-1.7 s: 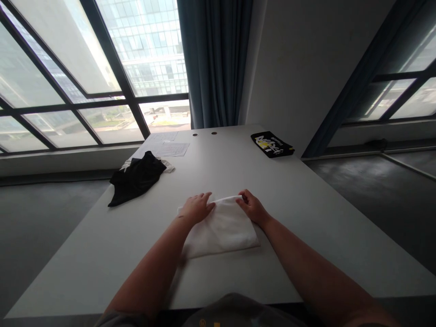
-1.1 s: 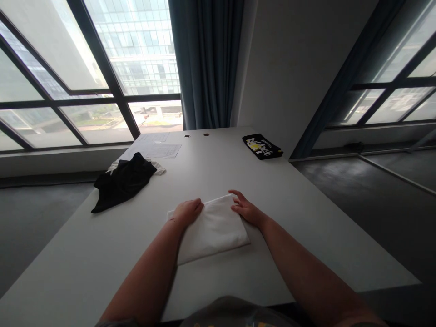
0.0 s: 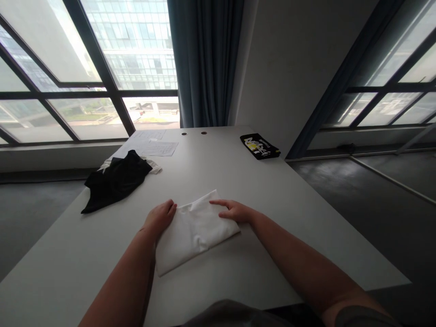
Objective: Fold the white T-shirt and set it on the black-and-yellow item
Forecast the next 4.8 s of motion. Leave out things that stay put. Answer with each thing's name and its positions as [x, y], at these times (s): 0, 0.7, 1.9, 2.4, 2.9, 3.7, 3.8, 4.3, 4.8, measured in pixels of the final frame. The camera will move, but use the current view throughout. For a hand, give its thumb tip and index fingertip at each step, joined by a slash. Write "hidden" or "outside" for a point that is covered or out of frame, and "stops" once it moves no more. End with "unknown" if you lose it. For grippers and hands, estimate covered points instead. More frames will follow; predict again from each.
folded white T-shirt: [196, 232] [220, 183] hidden [264, 142] stops
black Nike T-shirt: [117, 180] [117, 180] [117, 180] [117, 180] [117, 180] [118, 179] [122, 181] [170, 206] [177, 213]
left hand: [176, 205]/[174, 211] [173, 203]/[172, 209] [173, 199]/[171, 205] [173, 198]/[172, 203] [167, 189]/[166, 188] [132, 178]/[132, 177] [146, 181]/[146, 180] [212, 237]/[215, 232] [176, 201]/[172, 190]
right hand: [220, 216]/[210, 203] [230, 166]/[219, 157] unknown

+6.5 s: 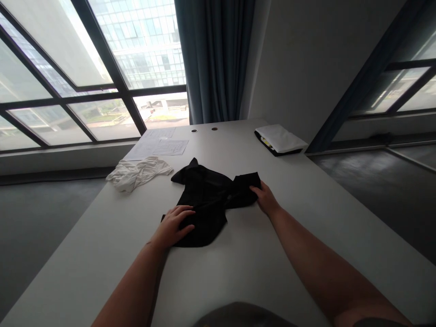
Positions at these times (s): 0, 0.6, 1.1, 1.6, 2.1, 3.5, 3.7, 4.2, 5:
black Nike T-shirt: [204, 200] [209, 191] [206, 196] [206, 197] [203, 195] [203, 202] [206, 197] [210, 206] [209, 240]
left hand: [191, 225]/[195, 212] [185, 212]/[187, 211] [163, 202]/[164, 204] [183, 216]/[184, 204] [180, 211]/[176, 198] [164, 213]/[162, 213] [173, 216]/[173, 214] [172, 228]/[174, 219] [160, 192]/[161, 185]
right hand: [250, 186]/[248, 183] [263, 178]/[261, 178] unknown

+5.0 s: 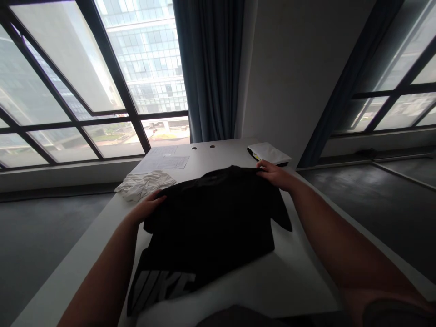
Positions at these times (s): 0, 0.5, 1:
black Nike T-shirt: [208, 232] [209, 222] [215, 225]
left hand: [167, 195]/[167, 192] [186, 204]/[184, 198] [196, 208]/[194, 199]
right hand: [255, 172]/[256, 170] [233, 197]/[233, 191] [244, 201]/[241, 193]

